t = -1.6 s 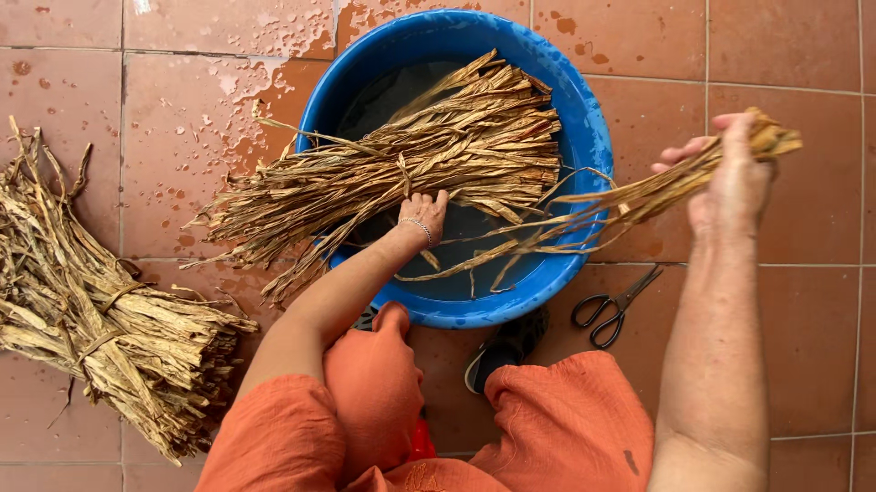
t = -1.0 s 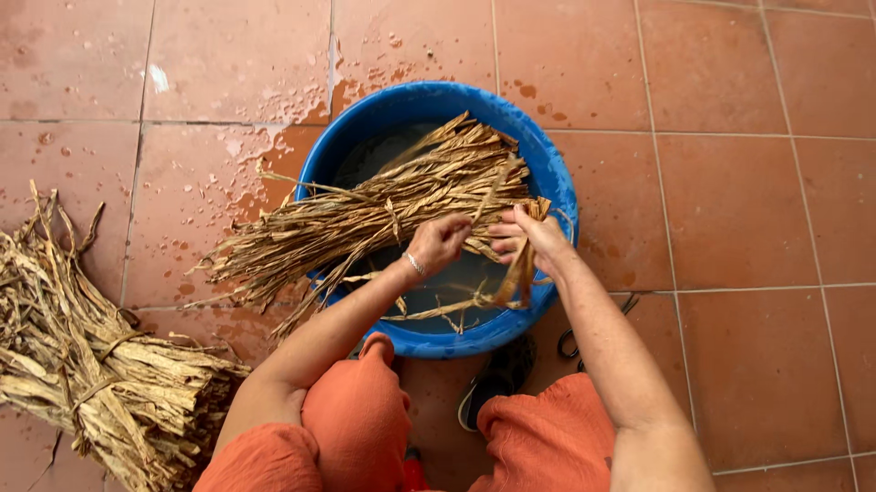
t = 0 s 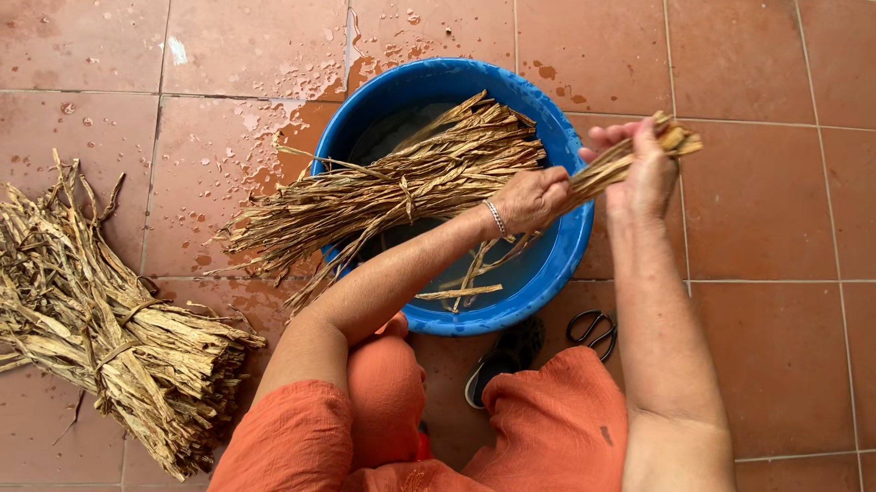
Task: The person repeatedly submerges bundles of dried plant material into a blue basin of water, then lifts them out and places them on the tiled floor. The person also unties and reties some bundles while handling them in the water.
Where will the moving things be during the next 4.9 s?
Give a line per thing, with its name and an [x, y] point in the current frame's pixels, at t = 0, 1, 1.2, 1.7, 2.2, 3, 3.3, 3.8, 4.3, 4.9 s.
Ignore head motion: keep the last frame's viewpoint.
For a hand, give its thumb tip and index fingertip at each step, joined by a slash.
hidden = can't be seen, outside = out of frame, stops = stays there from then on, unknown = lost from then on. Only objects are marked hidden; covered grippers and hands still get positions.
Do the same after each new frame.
small bunch of dried plant strips: [591, 178] [666, 242] [670, 244] [636, 200] [628, 208] [600, 201] [593, 215] [560, 238] [523, 223] [511, 224]
left hand: [564, 184]/[565, 192] [461, 268]/[460, 269] [431, 271]/[429, 271] [415, 191]/[403, 187] [440, 250]/[441, 246] [451, 241]/[448, 235] [410, 270]/[410, 268] [442, 185]/[448, 180] [478, 215]/[480, 195] [493, 192]/[505, 188]
right hand: [649, 122]/[628, 131] [815, 199]/[793, 203] [810, 191]/[790, 199] [707, 132]/[683, 140] [715, 135]/[692, 144] [647, 125]/[628, 141] [622, 133]/[613, 146] [529, 181]/[525, 191] [522, 165]/[514, 159] [501, 170]/[482, 169]

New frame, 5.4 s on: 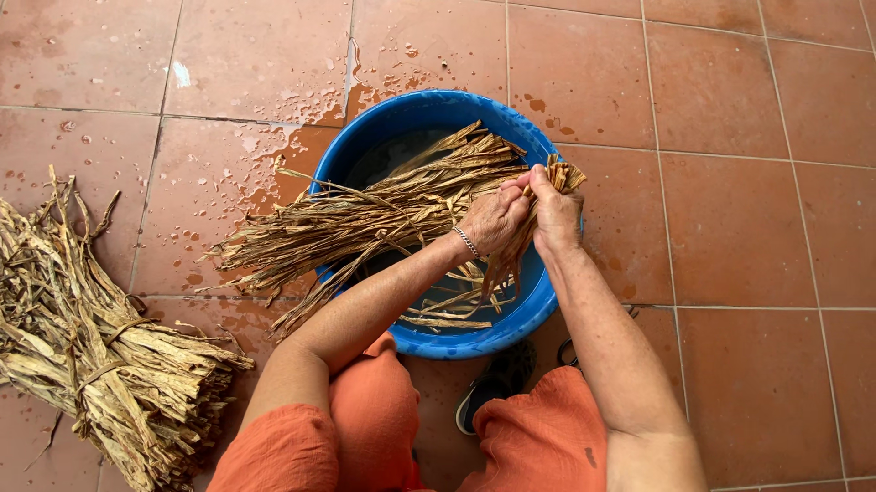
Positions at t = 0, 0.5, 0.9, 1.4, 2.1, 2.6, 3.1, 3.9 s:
small bunch of dried plant strips: [516, 239] [551, 210] [616, 231] [609, 257] [564, 261] [532, 246] [553, 211] [605, 233]
left hand: [523, 201]/[519, 212] [522, 226]/[525, 237] [507, 272]/[501, 274] [431, 299]/[436, 292] [445, 229]/[469, 226] [502, 237]/[509, 225] [558, 182]/[551, 193] [547, 254]/[540, 261]
right hand: [540, 164]/[527, 177] [610, 149]/[595, 157] [721, 196]/[704, 198] [691, 197]/[677, 206] [543, 216]/[546, 216] [533, 191]/[524, 189] [577, 150]/[563, 158] [683, 182]/[674, 185]

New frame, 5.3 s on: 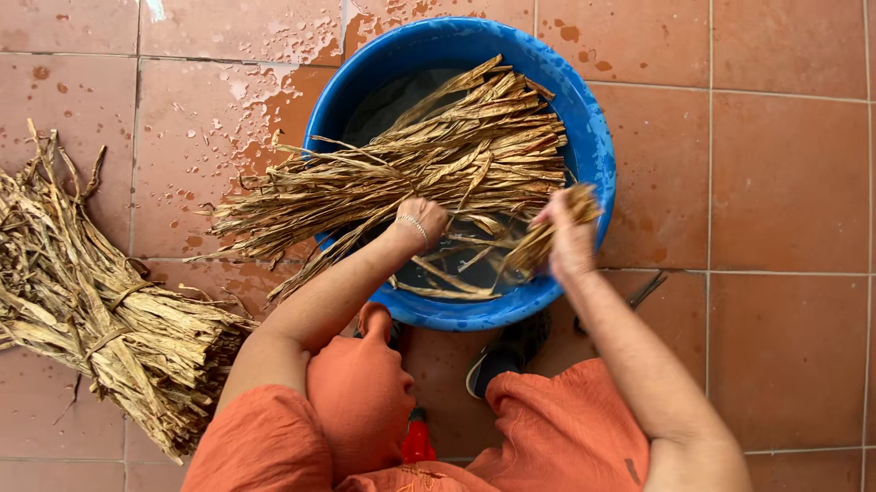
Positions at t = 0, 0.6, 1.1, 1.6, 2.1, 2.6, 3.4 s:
small bunch of dried plant strips: [538, 243] [539, 255] [553, 249] [634, 237] [748, 227] [862, 202] [541, 265]
left hand: [434, 228]/[430, 227] [482, 176]/[482, 177] [556, 207]/[567, 200] [541, 253]/[538, 255] [452, 263]/[453, 265] [401, 273]/[420, 210] [447, 284]/[449, 266]
right hand: [560, 191]/[556, 199] [529, 209]/[529, 209] [563, 194]/[559, 188] [804, 172]/[778, 180] outside outside [597, 232]/[599, 238]

